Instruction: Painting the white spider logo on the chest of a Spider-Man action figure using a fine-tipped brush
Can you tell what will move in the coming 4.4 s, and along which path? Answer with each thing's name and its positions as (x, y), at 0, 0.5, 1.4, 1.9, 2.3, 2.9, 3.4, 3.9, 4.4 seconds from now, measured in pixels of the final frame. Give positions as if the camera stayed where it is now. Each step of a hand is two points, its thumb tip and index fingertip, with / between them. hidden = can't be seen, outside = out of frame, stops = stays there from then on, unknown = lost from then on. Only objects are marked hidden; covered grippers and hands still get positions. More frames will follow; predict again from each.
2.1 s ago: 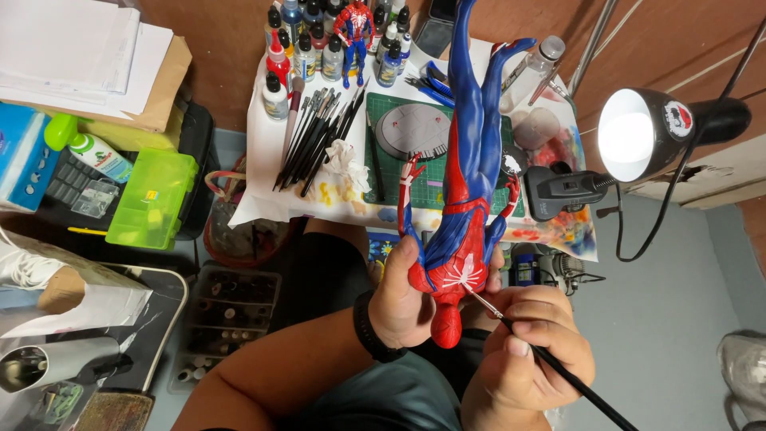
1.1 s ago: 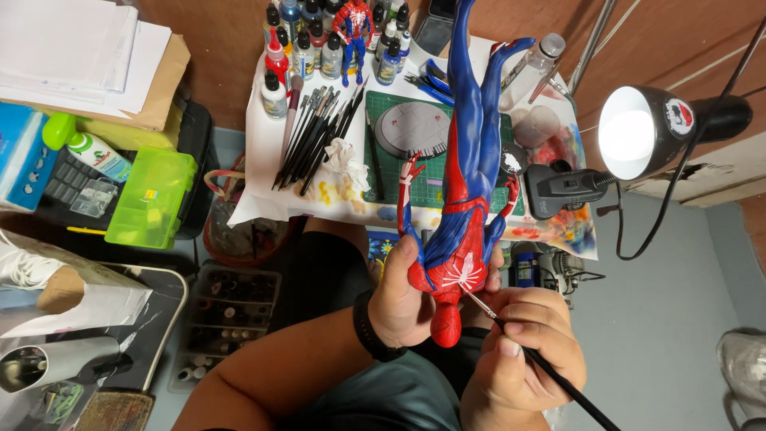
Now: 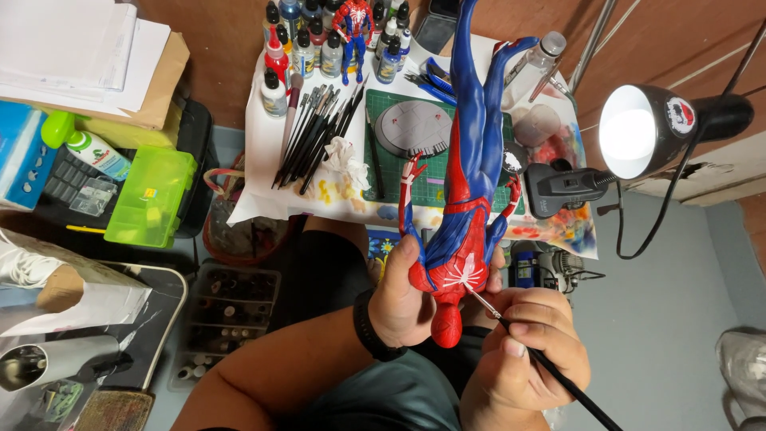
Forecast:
large Spider-Man figure: (466, 206) (467, 207) (466, 206) (466, 206) (461, 197) (432, 192) (439, 193) (432, 192) (432, 191)
black fine-tipped paintbrush: (546, 363) (546, 363) (545, 365) (544, 365) (577, 364) (567, 205) (575, 199) (571, 191) (573, 189)
left hand: (407, 243)/(494, 252) (407, 243)/(494, 248) (407, 243)/(495, 249) (407, 240)/(492, 247) (400, 226)/(486, 236) (368, 198)/(444, 235) (373, 191)/(451, 236) (365, 189)/(443, 233) (368, 186)/(447, 233)
right hand: (517, 339)/(517, 333) (516, 340)/(518, 335) (515, 339)/(517, 337) (513, 339)/(513, 336) (545, 347)/(548, 339) (544, 185)/(547, 181) (545, 180)/(545, 176) stops

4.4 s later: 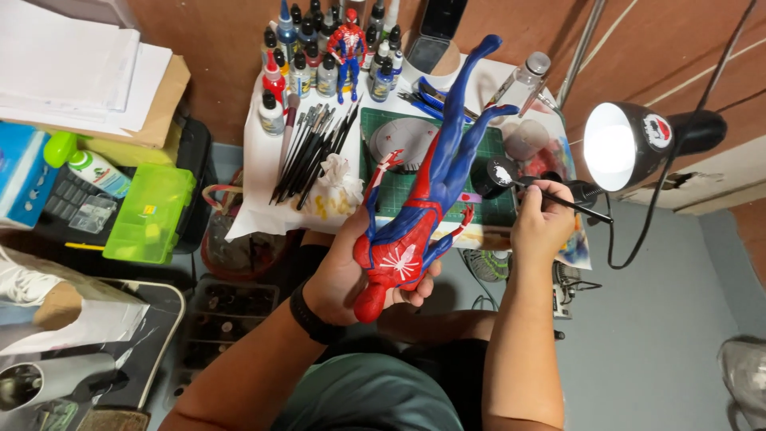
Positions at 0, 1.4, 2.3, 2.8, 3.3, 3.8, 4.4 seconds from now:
large Spider-Man figure: (423, 206) (465, 234) (468, 236) stops
black fine-tipped paintbrush: (561, 201) (535, 396) stops
left hand: (360, 202)/(437, 246) (399, 248)/(481, 288) (405, 252)/(481, 285) stops
right hand: (536, 188)/(535, 185) (505, 384)/(509, 376) (499, 377)/(504, 370) stops

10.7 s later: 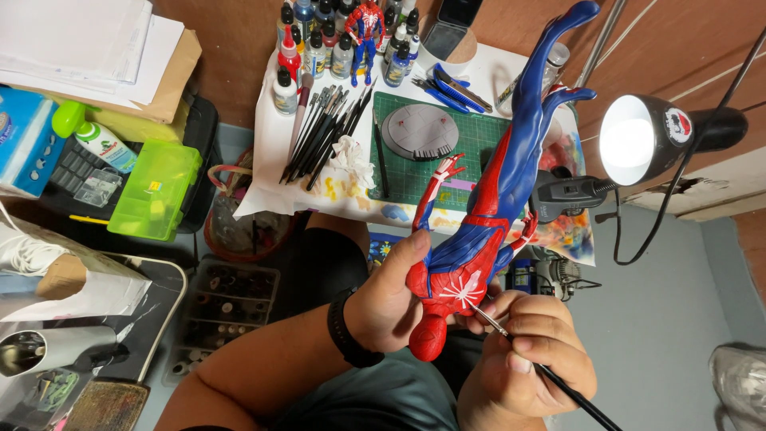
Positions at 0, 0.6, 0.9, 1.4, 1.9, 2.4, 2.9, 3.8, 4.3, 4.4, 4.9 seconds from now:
large Spider-Man figure: (488, 221) (488, 223) (489, 223) (489, 223) (489, 223) (487, 221) (458, 211) (437, 194) (437, 193) (439, 193) (468, 188)
black fine-tipped paintbrush: (548, 372) (550, 373) (551, 373) (551, 373) (552, 374) (558, 375) (616, 371) (565, 198) (576, 215) (589, 240) (620, 364)
left hand: (422, 234)/(495, 268) (422, 235)/(495, 273) (421, 235)/(495, 275) (421, 236)/(493, 273) (421, 235)/(495, 281) (414, 232)/(493, 276) (401, 216)/(473, 244) (375, 197)/(454, 233) (374, 199)/(450, 229) (376, 201)/(452, 231) (400, 208)/(506, 234)
right hand: (511, 351)/(518, 349) (513, 356)/(520, 348) (512, 355)/(521, 350) (514, 356)/(520, 351) (516, 355)/(523, 352) (526, 356)/(531, 355) (584, 351)/(575, 336) (539, 181)/(541, 178) (549, 192)/(551, 187) (555, 207)/(560, 207) (577, 342)/(576, 326)

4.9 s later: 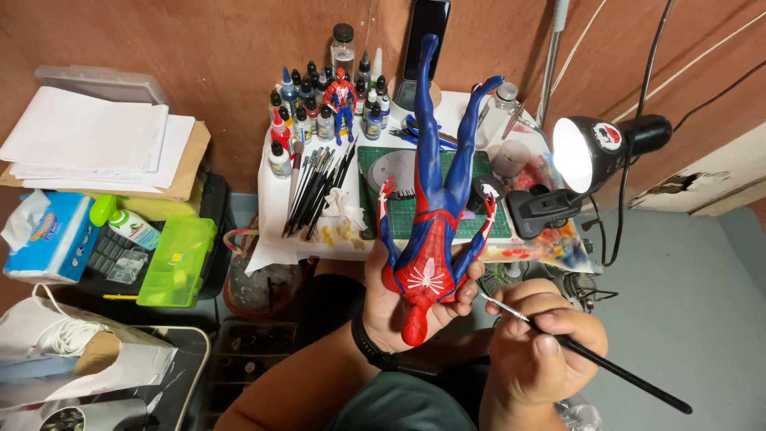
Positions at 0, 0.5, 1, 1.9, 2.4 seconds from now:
large Spider-Man figure: (434, 217) (436, 209) (441, 237) (433, 300) (446, 274)
black fine-tipped paintbrush: (583, 351) (582, 349) (605, 366) (544, 269) (569, 248)
left hand: (379, 242)/(476, 252) (383, 239)/(478, 244) (384, 260)/(470, 253) (374, 282)/(425, 337) (353, 237)/(441, 308)
right hand: (543, 337)/(542, 323) (539, 332)/(534, 322) (562, 340)/(559, 323) (493, 270)/(506, 277) (513, 269)/(528, 263)

